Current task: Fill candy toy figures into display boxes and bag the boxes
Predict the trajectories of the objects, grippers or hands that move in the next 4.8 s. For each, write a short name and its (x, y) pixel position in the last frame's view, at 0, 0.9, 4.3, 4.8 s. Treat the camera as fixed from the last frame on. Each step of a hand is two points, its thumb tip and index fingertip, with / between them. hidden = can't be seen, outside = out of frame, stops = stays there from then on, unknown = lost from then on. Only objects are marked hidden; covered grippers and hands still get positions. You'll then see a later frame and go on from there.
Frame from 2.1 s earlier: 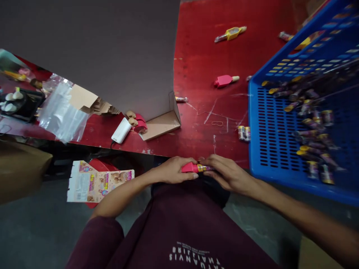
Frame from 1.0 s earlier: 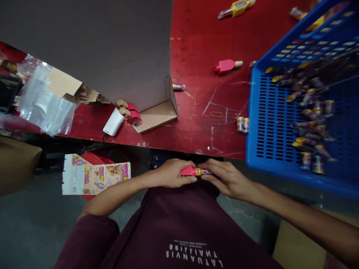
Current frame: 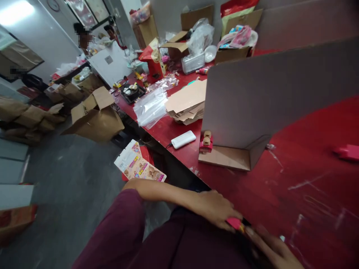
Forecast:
pink popsicle-shaped toy: (234, 223) (225, 181) (198, 146) (198, 146)
pink popsicle-shaped toy: (349, 152) (349, 152) (243, 180) (234, 189)
candy tube with yellow cap: hidden hidden outside (282, 199)
left hand: (235, 232)/(236, 220) (234, 192)/(230, 187) (271, 191)/(258, 183) (255, 202)/(256, 196)
right hand: (244, 226)/(238, 227) (236, 200)/(236, 195) outside (275, 201)/(271, 193)

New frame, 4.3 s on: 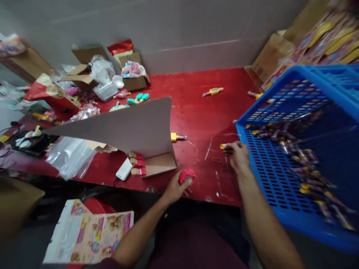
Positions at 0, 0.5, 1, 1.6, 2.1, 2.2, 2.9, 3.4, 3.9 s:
pink popsicle-shaped toy: (187, 176) (179, 194) (185, 207) (186, 211) (184, 217) (187, 222) (172, 203) (158, 161) (148, 162)
candy tube with yellow cap: (227, 147) (198, 185) (205, 200) (203, 208) (199, 217) (199, 219) hidden hidden hidden
left hand: (194, 181)/(190, 176) (189, 199)/(190, 190) (194, 213)/(195, 200) (192, 218)/(195, 204) (189, 224)/(191, 211) (187, 225)/(189, 212) (178, 205)/(175, 189) (178, 187)/(170, 172) (178, 188)/(171, 175)
right hand: (226, 142)/(229, 141) (195, 190)/(194, 183) (202, 205)/(200, 200) (200, 213)/(203, 210) (197, 222)/(198, 217) (195, 217)/(203, 226) (183, 208)/(175, 190) (159, 164)/(163, 160) (152, 165)/(152, 160)

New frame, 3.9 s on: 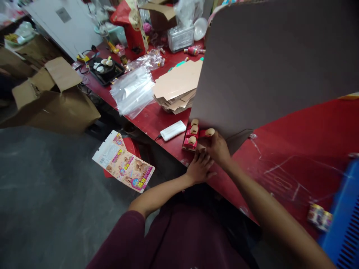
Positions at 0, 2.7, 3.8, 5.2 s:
flat printed display box: (123, 161) (81, 138) (152, 72) (152, 72)
cardboard carton of pink toys: (56, 101) (56, 101) (36, 97) (87, 166)
left hand: (216, 174)/(213, 159) (42, 162)/(42, 168) (55, 114)/(54, 115) (59, 194)/(31, 194)
right hand: (205, 140)/(206, 135) (169, 151)/(173, 159) (114, 119)/(122, 127) (123, 167)/(123, 163)

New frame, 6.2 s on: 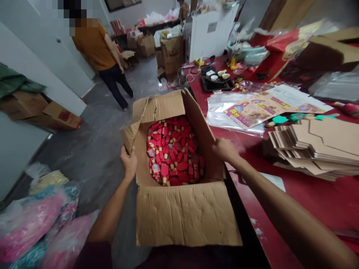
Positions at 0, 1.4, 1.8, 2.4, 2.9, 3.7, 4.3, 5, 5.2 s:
cardboard carton of pink toys: (174, 153) outside stops
pink popsicle-shaped toy: hidden hidden outside outside outside outside outside (301, 261) (299, 245)
pink popsicle-shaped toy: hidden hidden (316, 250) outside outside stops

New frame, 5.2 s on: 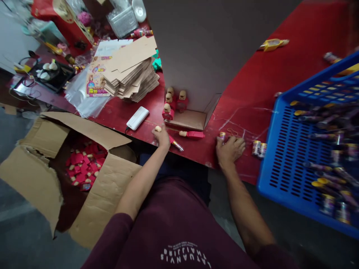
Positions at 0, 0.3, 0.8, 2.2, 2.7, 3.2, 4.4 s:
pink popsicle-shaped toy: (193, 134) (195, 133) (201, 156) (179, 172) (180, 174) (177, 163) (187, 113)
candy tube with yellow cap: (222, 137) (217, 141) (219, 158) (190, 177) hidden hidden hidden
left hand: (163, 124)/(157, 126) (193, 138)/(192, 130) (202, 162)/(205, 154) (182, 182)/(179, 172) (176, 178)/(181, 171) (176, 167)/(179, 158) (170, 131)/(170, 126)
right hand: (218, 138)/(224, 139) (214, 142)/(218, 141) (213, 161)/(215, 155) (191, 180)/(185, 174) unknown

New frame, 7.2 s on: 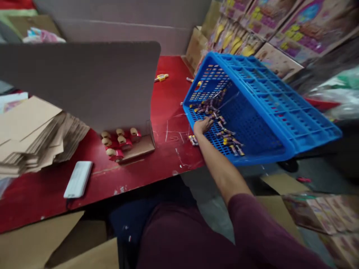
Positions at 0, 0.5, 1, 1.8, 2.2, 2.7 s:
pink popsicle-shaped toy: hidden hidden outside (115, 254) (123, 248) (125, 231)
candy tube with yellow cap: hidden hidden (137, 162) (122, 248) (128, 242) (130, 223)

